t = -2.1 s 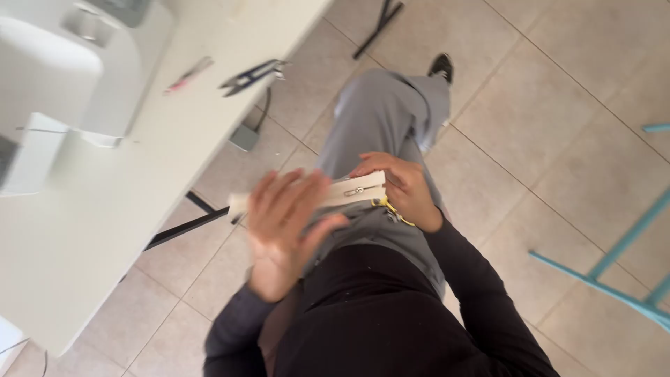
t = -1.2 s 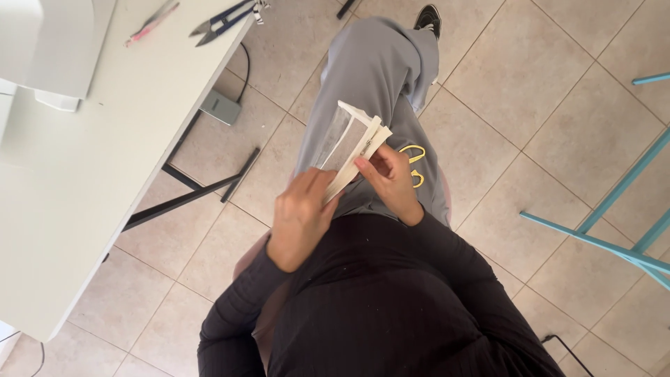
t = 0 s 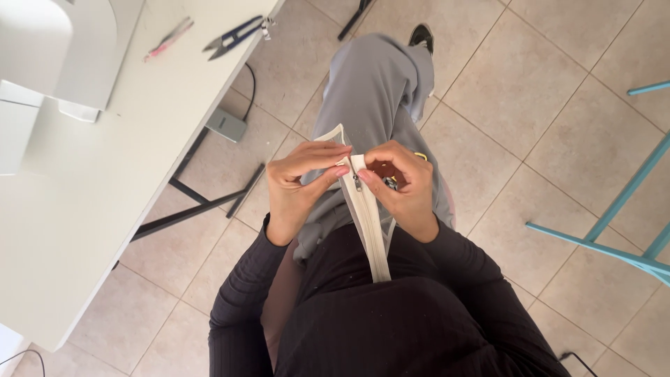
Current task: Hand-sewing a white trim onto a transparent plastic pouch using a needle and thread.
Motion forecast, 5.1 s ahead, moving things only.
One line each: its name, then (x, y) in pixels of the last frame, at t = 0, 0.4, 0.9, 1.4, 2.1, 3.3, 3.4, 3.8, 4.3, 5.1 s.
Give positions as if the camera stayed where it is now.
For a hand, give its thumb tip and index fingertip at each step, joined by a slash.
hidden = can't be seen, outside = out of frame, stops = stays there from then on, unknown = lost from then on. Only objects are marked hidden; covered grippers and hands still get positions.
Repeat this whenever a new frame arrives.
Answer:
transparent zip pouch with white edging: (362, 207) (364, 210) (363, 211) (364, 212) (362, 210) (362, 203) (362, 194) (355, 227) (339, 239) (348, 211)
left hand: (349, 170)/(346, 157) (343, 168)/(343, 162) (350, 172)/(351, 160) (351, 173)/(354, 159) (349, 172)/(348, 164) (355, 165)/(363, 145) (349, 152)/(353, 132) (336, 181)/(333, 119) (357, 182)/(365, 177) (371, 175)/(372, 175)
right hand: (358, 168)/(366, 167) (357, 168)/(363, 168) (356, 172)/(363, 171) (356, 170)/(363, 171) (357, 172)/(365, 172) (399, 186)/(393, 173) (375, 241)/(373, 187) (367, 187)/(364, 187) (357, 203)/(341, 207) (375, 170)/(382, 172)

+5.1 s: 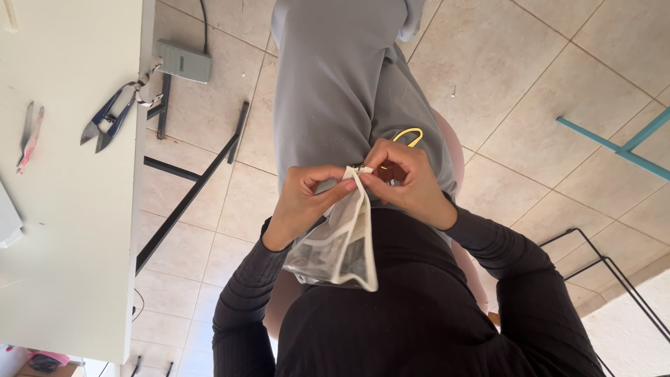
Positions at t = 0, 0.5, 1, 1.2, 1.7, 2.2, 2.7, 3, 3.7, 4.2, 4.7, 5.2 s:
transparent zip pouch with white edging: (337, 239) (331, 239) (327, 232) (327, 232) (327, 235) (326, 236) (329, 237) (326, 239) (328, 239) (327, 240) (328, 243) (307, 287)
gold-handled scissors: (385, 159) (380, 163) (410, 178) (397, 174) (394, 174) (392, 176) (384, 174) (383, 176) (385, 178) (383, 178) (385, 180) (388, 197)
left hand: (356, 186)/(358, 183) (348, 186)/(349, 183) (343, 179)/(343, 172) (346, 179)/(347, 171) (345, 184)/(346, 176) (344, 186)/(346, 175) (346, 184)/(347, 175) (345, 186)/(346, 176) (347, 189)/(349, 179) (348, 192)/(349, 182) (349, 194)/(349, 186) (337, 241)/(348, 234)
right hand: (360, 178)/(370, 176) (399, 155)/(386, 144) (430, 219)/(418, 189) (415, 218)/(412, 187) (413, 220)/(412, 189) (410, 213)/(407, 187) (402, 214)/(398, 184) (399, 211)/(395, 185) (399, 198)/(395, 185) (403, 199)/(398, 189) (405, 200)/(400, 189) (411, 205)/(404, 184)

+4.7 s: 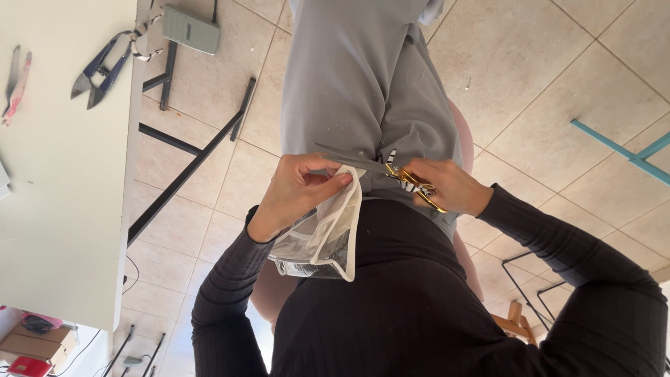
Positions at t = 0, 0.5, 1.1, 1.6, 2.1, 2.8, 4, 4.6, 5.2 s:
transparent zip pouch with white edging: (325, 232) (298, 276) (241, 317) (171, 339) outside outside (256, 187) (377, 192) (343, 204)
gold-handled scissors: (392, 170) (394, 187) (412, 165) (411, 152) (369, 273) (77, 207) (14, 217) stops
white trim strip: hidden hidden hidden hidden hidden hidden outside (337, 93) (347, 77)
left hand: (350, 182)/(351, 173) (334, 231)/(345, 225) (222, 309)/(234, 298) (137, 289)/(160, 267) (130, 376)/(134, 368) outside/(137, 369) (230, 111)/(217, 75) (321, 124)/(323, 114) (327, 129)/(330, 121)
right hand: (411, 192)/(407, 179) (418, 198)/(413, 174) (378, 135)/(376, 133) (401, 168)/(395, 140) (436, 273)/(441, 278) (105, 211)/(58, 223) outside (333, 115)/(345, 103) (356, 81)/(357, 72)

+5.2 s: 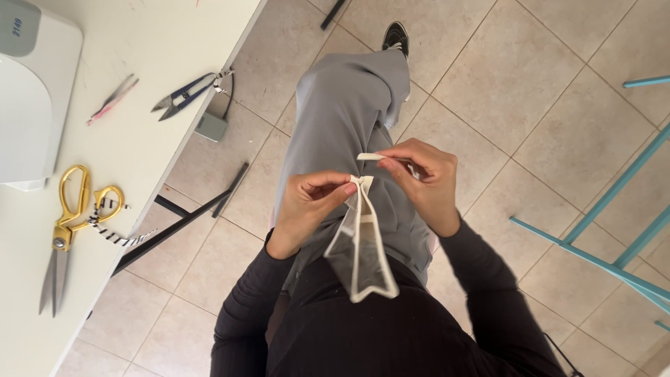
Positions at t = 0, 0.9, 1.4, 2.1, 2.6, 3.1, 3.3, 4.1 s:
white trim strip: (372, 157) (364, 175) (361, 182) stops
right hand: (377, 160)/(378, 155) (380, 174)/(373, 168) (387, 175)/(370, 180) (369, 184)/(363, 185) (365, 180)/(365, 179) (369, 181)/(363, 174) (369, 184)/(363, 176) (367, 186)/(372, 187)

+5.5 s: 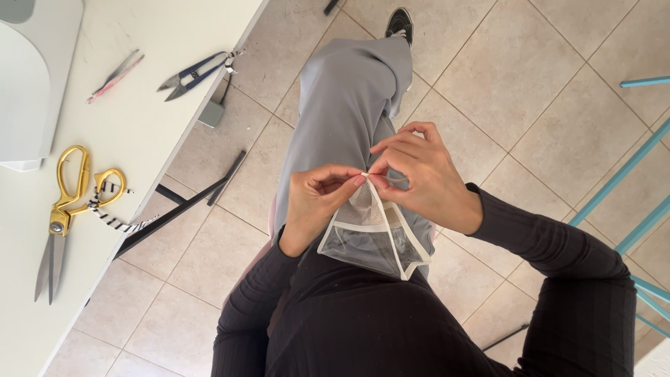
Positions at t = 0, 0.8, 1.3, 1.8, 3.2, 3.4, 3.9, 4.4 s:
transparent zip pouch with white edging: (374, 232) (355, 219) (346, 215) (347, 227) (352, 218) (370, 224) stops
white trim strip: (365, 175) (390, 157) (380, 157) (354, 166) (392, 174) (411, 184) stops
needle with pink thread: hidden outside outside hidden (409, 185) (403, 191) (401, 212) (400, 267)
left hand: (362, 182)/(361, 172) (342, 163)/(344, 155) (334, 157)/(336, 149) (335, 162)/(337, 161) (364, 167)/(365, 161) (390, 204)/(396, 199) (402, 221)/(401, 219) (404, 263)/(409, 263)
right hand: (372, 173)/(378, 177) outside outside (368, 152)/(365, 158) (412, 186)/(410, 187) (407, 195)/(405, 196) (409, 215)/(409, 214) (402, 262)/(402, 267)

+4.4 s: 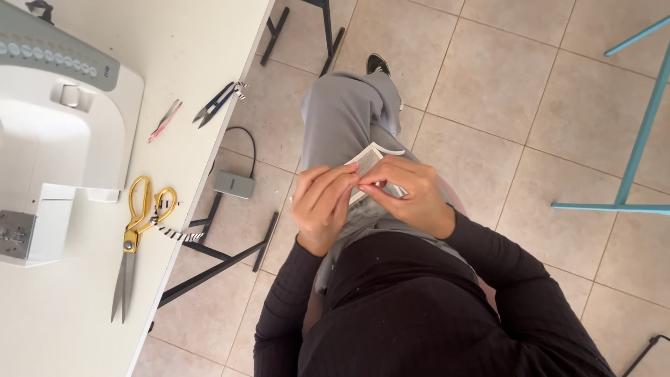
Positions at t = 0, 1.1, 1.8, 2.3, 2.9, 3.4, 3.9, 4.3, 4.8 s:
needle with pink thread: (358, 184) (406, 127) (341, 172) (345, 172) (333, 172) (345, 171) (366, 169) (357, 168) (361, 164)
left hand: (357, 176)/(360, 174) (325, 170)/(334, 160) (333, 186)/(340, 188) (338, 187)/(346, 187) (336, 171)/(341, 168) (322, 169)/(327, 172) (324, 168)/(328, 164) (298, 167)/(301, 167) (294, 168)/(293, 163)
right hand: (363, 185)/(362, 187) (434, 120)/(447, 121) (349, 159)/(344, 167) (350, 160)/(346, 167) (336, 178)/(334, 179) (367, 173)/(373, 174) (414, 170)/(421, 168) (423, 154)/(429, 148) (456, 146)/(466, 145)

